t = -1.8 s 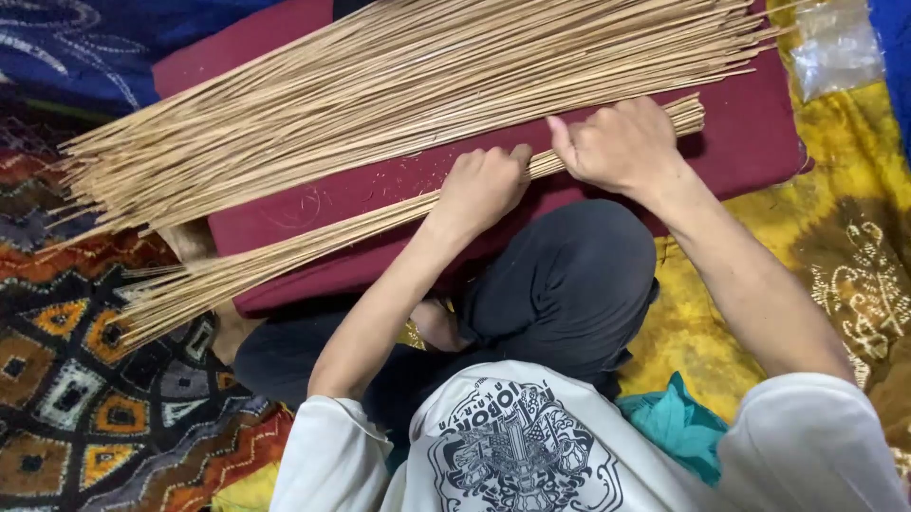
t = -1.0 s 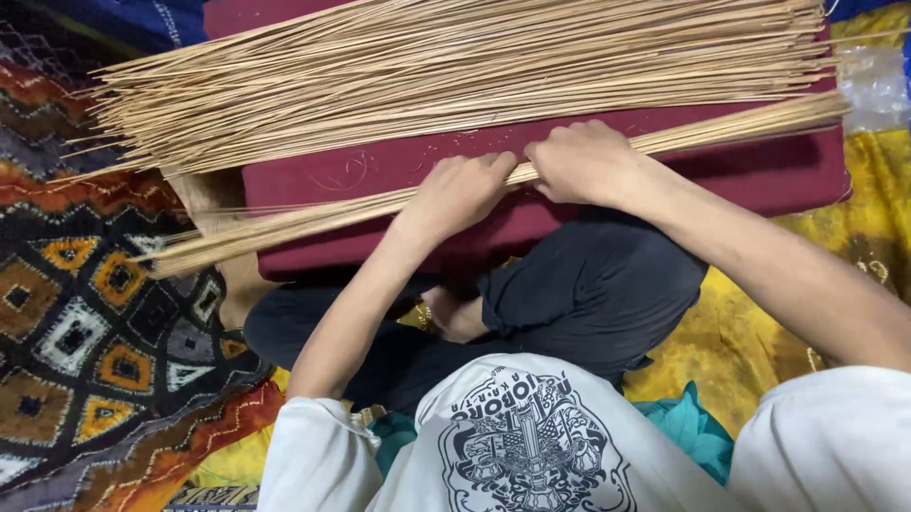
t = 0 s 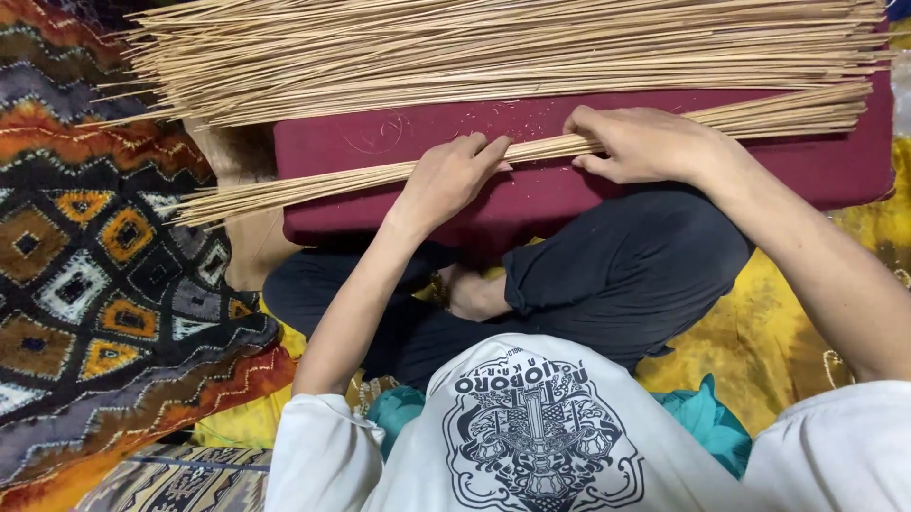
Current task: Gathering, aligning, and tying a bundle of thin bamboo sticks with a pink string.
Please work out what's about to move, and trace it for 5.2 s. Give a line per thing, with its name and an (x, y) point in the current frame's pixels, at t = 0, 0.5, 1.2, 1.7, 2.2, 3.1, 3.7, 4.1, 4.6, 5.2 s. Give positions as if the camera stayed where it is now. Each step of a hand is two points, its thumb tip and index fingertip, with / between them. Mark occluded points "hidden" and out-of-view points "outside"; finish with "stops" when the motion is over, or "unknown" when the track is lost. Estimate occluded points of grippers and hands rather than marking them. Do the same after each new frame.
single thin bamboo stick: hidden hidden hidden hidden hidden hidden hidden (551, 88) (404, 130) (210, 228)
left hand: (507, 163)/(505, 141) (506, 171)/(511, 137) (503, 157)/(501, 134) (502, 172)/(496, 139) (520, 182)/(509, 139) (513, 163)/(491, 140) (481, 81)/(488, 66) (492, 98)/(508, 67) (462, 108)/(461, 99) (499, 129)/(496, 114)
right hand: (586, 163)/(588, 144) (592, 155)/(588, 147) (590, 154)/(585, 132) (593, 158)/(588, 126) (587, 175)/(589, 132) (583, 147)/(599, 129) (581, 67)/(583, 53) (583, 72)/(569, 62) (597, 76)/(569, 61) (597, 109)/(550, 89)

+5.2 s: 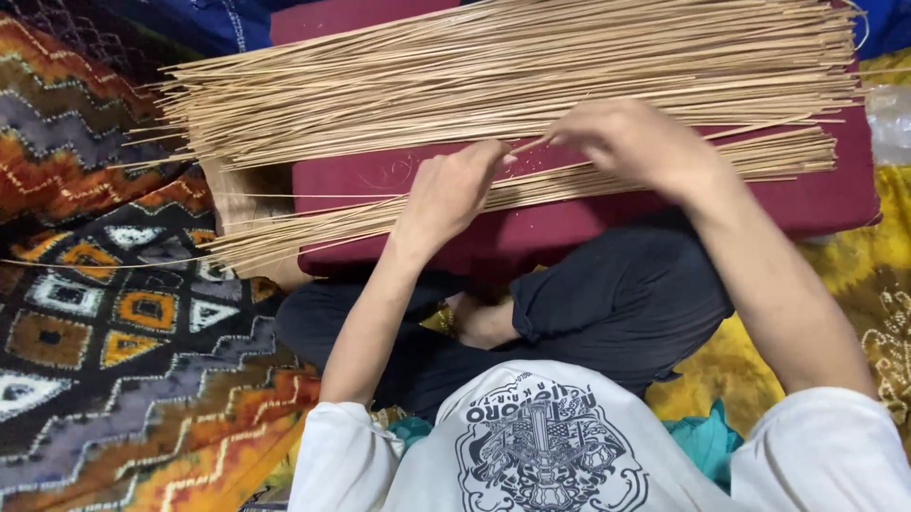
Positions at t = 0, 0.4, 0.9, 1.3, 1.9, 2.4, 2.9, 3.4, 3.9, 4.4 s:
single thin bamboo stick: (235, 252) (223, 255) (222, 220) (229, 235) (264, 223) (398, 173) (429, 172) (462, 149) (498, 139) (536, 131)
left hand: (503, 163)/(501, 150) (498, 165)/(505, 159) (518, 162)/(513, 162) (520, 171)/(532, 164) (503, 169)/(516, 157) (470, 159)/(489, 146) (499, 156)/(512, 151) (467, 147)/(464, 148) (466, 144)/(465, 143) (449, 153)/(468, 134)
right hand: (593, 145)/(550, 128) (592, 129)/(579, 134) (542, 151)/(538, 159) (551, 158)/(542, 155) (554, 152)/(546, 152) (575, 130)/(564, 130) (541, 153)/(534, 155) (550, 142)/(530, 132) (559, 135)/(542, 129) (556, 126)/(532, 121)

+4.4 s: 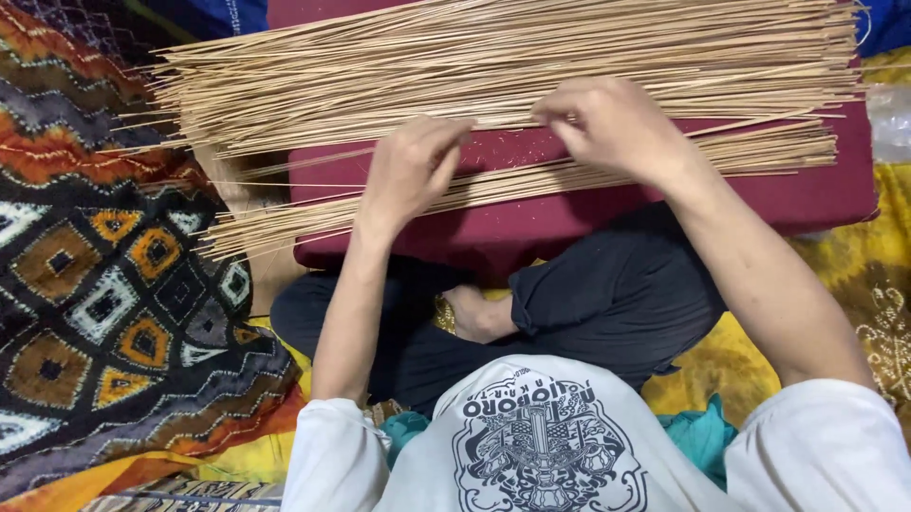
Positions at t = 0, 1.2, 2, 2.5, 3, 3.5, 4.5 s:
single thin bamboo stick: (541, 122) (565, 122) (579, 118) (592, 118) (611, 121) (625, 114) (649, 117)
left hand: (450, 143)/(471, 124) (453, 139)/(461, 131) (480, 145)/(487, 132) (458, 139)/(465, 127) (474, 145)/(483, 128) (441, 134)/(452, 122) (458, 138)/(471, 123)
right hand: (562, 117)/(536, 112) (564, 130)/(550, 121) (534, 133)/(526, 124) (551, 123)/(540, 118) (551, 128)/(538, 120) (571, 121)/(555, 112) (549, 121)/(542, 122)

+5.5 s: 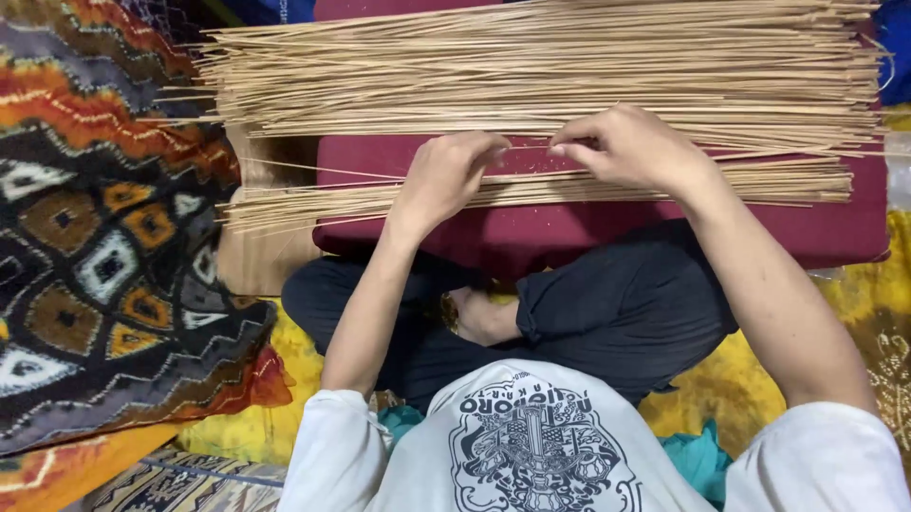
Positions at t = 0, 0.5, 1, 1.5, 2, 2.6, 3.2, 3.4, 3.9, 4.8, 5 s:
single thin bamboo stick: (769, 149) (799, 123) (808, 161) (805, 156) (786, 190) (709, 107) (434, 138) (425, 151) (386, 162) (329, 167) (340, 162)
left hand: (483, 157)/(509, 148) (442, 148)/(452, 147) (490, 130)/(499, 114) (473, 118)/(484, 117) (535, 124)/(544, 125) (510, 150)/(513, 134) (504, 127)/(510, 111) (543, 141)/(545, 126) (543, 144)/(548, 133) (551, 147)/(552, 131) (520, 135)/(522, 124)
right hand: (577, 157)/(565, 160) (583, 145)/(566, 146) (560, 147)/(541, 148) (568, 135)/(563, 144) (550, 137)/(550, 147) (577, 142)/(575, 149) (588, 136)/(577, 142) (572, 149)/(563, 150) (581, 147)/(570, 151) (595, 149)/(586, 155) (615, 135)/(598, 136)

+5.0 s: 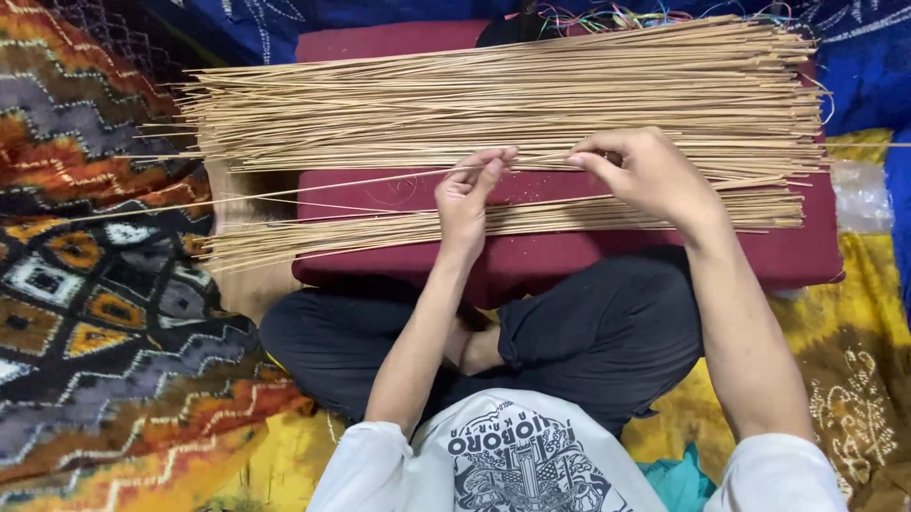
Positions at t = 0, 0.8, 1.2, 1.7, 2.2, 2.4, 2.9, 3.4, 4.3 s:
single thin bamboo stick: (327, 186) (319, 189) (317, 185) (326, 178) (336, 192) (334, 201) (323, 182) (391, 178) (607, 170)
left hand: (500, 162)/(502, 152) (526, 167)/(520, 155) (512, 174)/(507, 162) (494, 168)/(499, 161) (506, 177)/(499, 158) (484, 174)/(492, 158) (479, 168)/(488, 157) (458, 173)/(465, 162) (484, 180)/(490, 175)
right hand: (587, 163)/(572, 163) (560, 167)/(556, 170) (577, 143)/(575, 163) (582, 142)/(587, 163) (581, 143)/(593, 167) (586, 140)/(592, 161) (602, 174)/(573, 156) (547, 166)/(554, 162) (549, 179)/(538, 183)

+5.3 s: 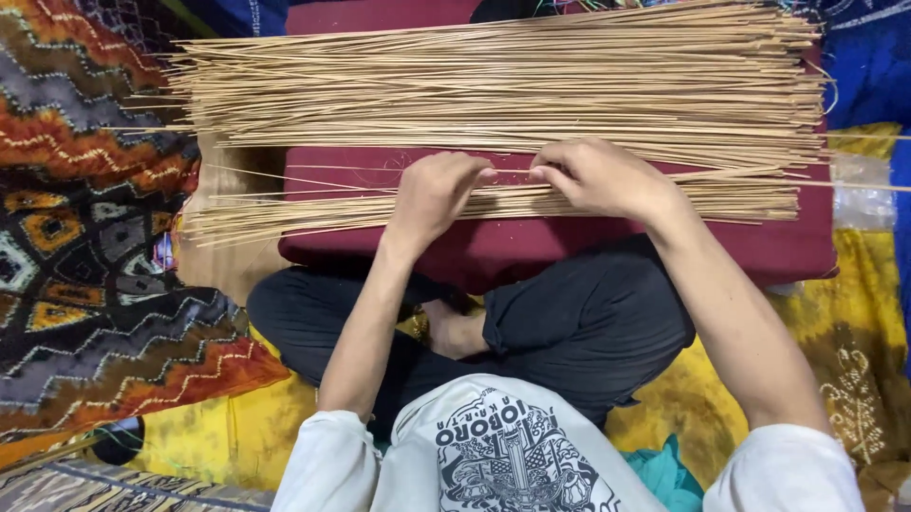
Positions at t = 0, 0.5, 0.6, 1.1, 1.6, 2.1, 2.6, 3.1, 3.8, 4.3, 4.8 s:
small bundle of bamboo sticks: (498, 202) (498, 202) (498, 202) (498, 202) (498, 202) (498, 202) (498, 202) (498, 202) (526, 198) stops
single thin bamboo stick: (619, 175) (630, 172) (662, 174) (685, 168) (712, 147) (601, 147) (555, 163) (530, 181) hidden hidden hidden
left hand: (488, 171)/(490, 169) (490, 175)/(500, 175) (472, 170)/(480, 167) (484, 178)/(493, 174) (407, 174)/(410, 166) (385, 169)/(401, 150) (478, 201)/(468, 161) (473, 202)/(464, 183) (494, 222)/(492, 177) (501, 202)/(483, 163) (509, 132)/(512, 130)
right hand: (550, 177)/(547, 187) (548, 178)/(541, 187) (563, 175)/(556, 183) (539, 178)/(537, 178) (567, 142)/(566, 139) (563, 158)/(547, 147) (565, 169)/(551, 160) (578, 179)/(565, 173) (602, 194)/(575, 179) (610, 148)/(598, 140) (602, 154)/(603, 145)

